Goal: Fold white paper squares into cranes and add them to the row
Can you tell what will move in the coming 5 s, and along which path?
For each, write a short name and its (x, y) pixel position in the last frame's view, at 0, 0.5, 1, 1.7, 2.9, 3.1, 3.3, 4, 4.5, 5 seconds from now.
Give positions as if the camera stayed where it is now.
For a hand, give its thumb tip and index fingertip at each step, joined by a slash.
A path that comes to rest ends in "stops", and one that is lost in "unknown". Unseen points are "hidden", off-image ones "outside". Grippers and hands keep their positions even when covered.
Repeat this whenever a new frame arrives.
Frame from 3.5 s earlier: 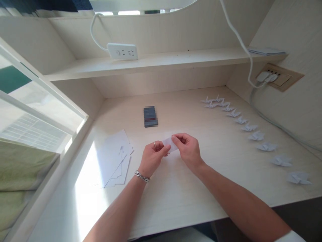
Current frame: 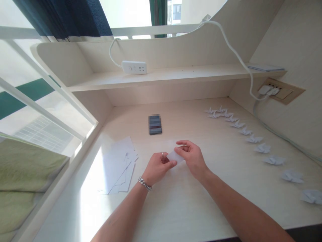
small folded white paper: (176, 156) (176, 157) (176, 156) (177, 156) (170, 146) (170, 146) (171, 145) (171, 146) (170, 147) (170, 152)
left hand: (177, 162)/(169, 166) (177, 163)/(168, 168) (176, 162)/(171, 168) (176, 162)/(173, 169) (173, 153)/(170, 159) (173, 153)/(170, 160) (175, 154)/(171, 160) (174, 153)/(172, 161) (171, 151)/(169, 155) (173, 152)/(171, 154)
right hand: (175, 148)/(176, 144) (175, 149)/(177, 145) (175, 149)/(176, 145) (175, 148)/(178, 145) (172, 152)/(175, 145) (172, 151)/(176, 144) (175, 149)/(179, 142) (172, 149)/(175, 155) (172, 151)/(175, 154) (173, 150)/(175, 151)

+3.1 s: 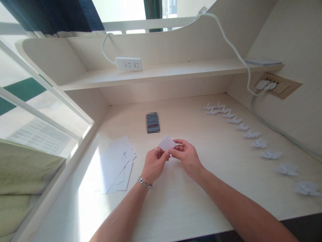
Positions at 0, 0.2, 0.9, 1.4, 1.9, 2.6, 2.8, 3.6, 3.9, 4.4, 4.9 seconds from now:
small folded white paper: (167, 144) (168, 143) (168, 144) (167, 145) (167, 150) (167, 154) (168, 153) (168, 152) (167, 151) (168, 156) (169, 156)
left hand: (171, 151)/(167, 158) (172, 151)/(169, 158) (171, 151)/(169, 159) (168, 149)/(167, 153) (170, 150)/(168, 152) (166, 147)/(165, 151) (165, 146)/(164, 150) (166, 147)/(164, 149) (165, 147)/(164, 148) (167, 153)/(167, 152) (166, 154)/(167, 154)
right hand: (169, 149)/(173, 142) (172, 146)/(176, 140) (169, 147)/(172, 153) (169, 149)/(172, 152) (170, 147)/(172, 149) (168, 149)/(171, 153) (170, 145)/(170, 151) (171, 145)/(171, 149) (169, 150)/(171, 148) (169, 154)/(169, 152) (171, 157)/(172, 153)

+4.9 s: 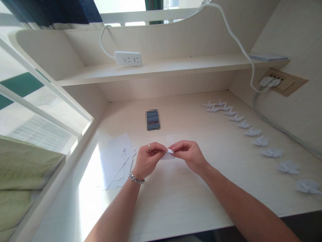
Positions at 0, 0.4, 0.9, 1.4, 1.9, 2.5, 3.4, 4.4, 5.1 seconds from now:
small folded white paper: (169, 153) (167, 150) (169, 146) (168, 148) (168, 147) (168, 153) stops
left hand: (166, 151)/(167, 152) (165, 148)/(164, 145) (166, 152)/(166, 147) (167, 150)/(165, 152) (163, 149)/(166, 146) (167, 152)/(167, 150) (166, 152)/(165, 147) (165, 150)/(164, 151) (167, 151)/(164, 151)
right hand: (171, 154)/(172, 151) (167, 152)/(168, 148) (171, 148)/(171, 147) (167, 151)/(168, 150) (170, 148)/(172, 142) (169, 151)/(167, 148) (171, 145)/(171, 152) (174, 142)/(169, 150) (169, 150)/(168, 151)

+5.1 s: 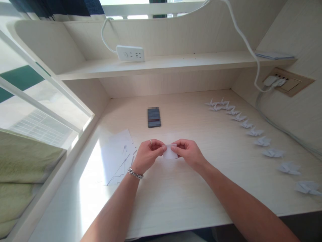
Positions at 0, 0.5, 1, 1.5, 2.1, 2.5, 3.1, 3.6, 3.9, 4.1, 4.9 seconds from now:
left hand: (168, 148)/(166, 148) (169, 148)/(168, 147) (166, 147)/(166, 146) (164, 150)/(166, 150) (166, 151)/(167, 151) (165, 149)/(167, 146) (169, 148)/(166, 144) (166, 146)/(165, 142) (167, 146)/(165, 140) (167, 147)/(165, 142) (167, 147)/(165, 144)

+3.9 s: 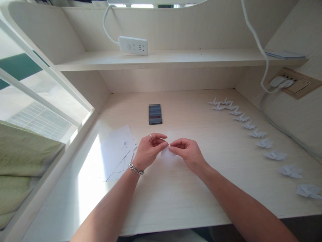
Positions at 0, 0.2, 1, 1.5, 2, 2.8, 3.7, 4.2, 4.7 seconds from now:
left hand: (168, 144)/(166, 138) (169, 145)/(166, 140) (169, 145)/(166, 142) (170, 146)/(168, 150) (169, 144)/(167, 148) (167, 140)/(164, 144) (171, 145)/(169, 148) (164, 139)/(162, 142) (168, 144)/(168, 147)
right hand: (169, 148)/(170, 146) (169, 147)/(170, 147) (168, 150)/(171, 148) (168, 151)/(171, 148) (169, 147)/(171, 154) (171, 146)/(172, 151) (172, 147)/(171, 151) (177, 149)/(176, 152) (174, 143)/(174, 146)

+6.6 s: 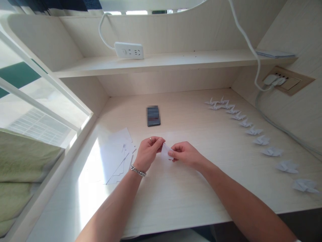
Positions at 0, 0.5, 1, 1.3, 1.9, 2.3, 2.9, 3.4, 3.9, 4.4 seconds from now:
small folded white paper: (167, 151) (165, 151) (166, 144) (168, 148) (168, 149) (168, 150) stops
left hand: (165, 138)/(165, 143) (167, 141)/(166, 148) (168, 144)/(164, 137) (171, 149)/(168, 144) (172, 150)/(169, 146) (172, 149)/(171, 148) (171, 149)/(170, 147) (170, 149)/(170, 149) stops
right hand: (168, 153)/(169, 158) (167, 152)/(168, 158) (168, 147)/(167, 154) (171, 146)/(170, 144) (172, 148)/(174, 147) (172, 149)/(172, 148) (171, 149)/(171, 147) (173, 147)/(173, 145) (173, 148)/(173, 146) (175, 145)/(172, 146)

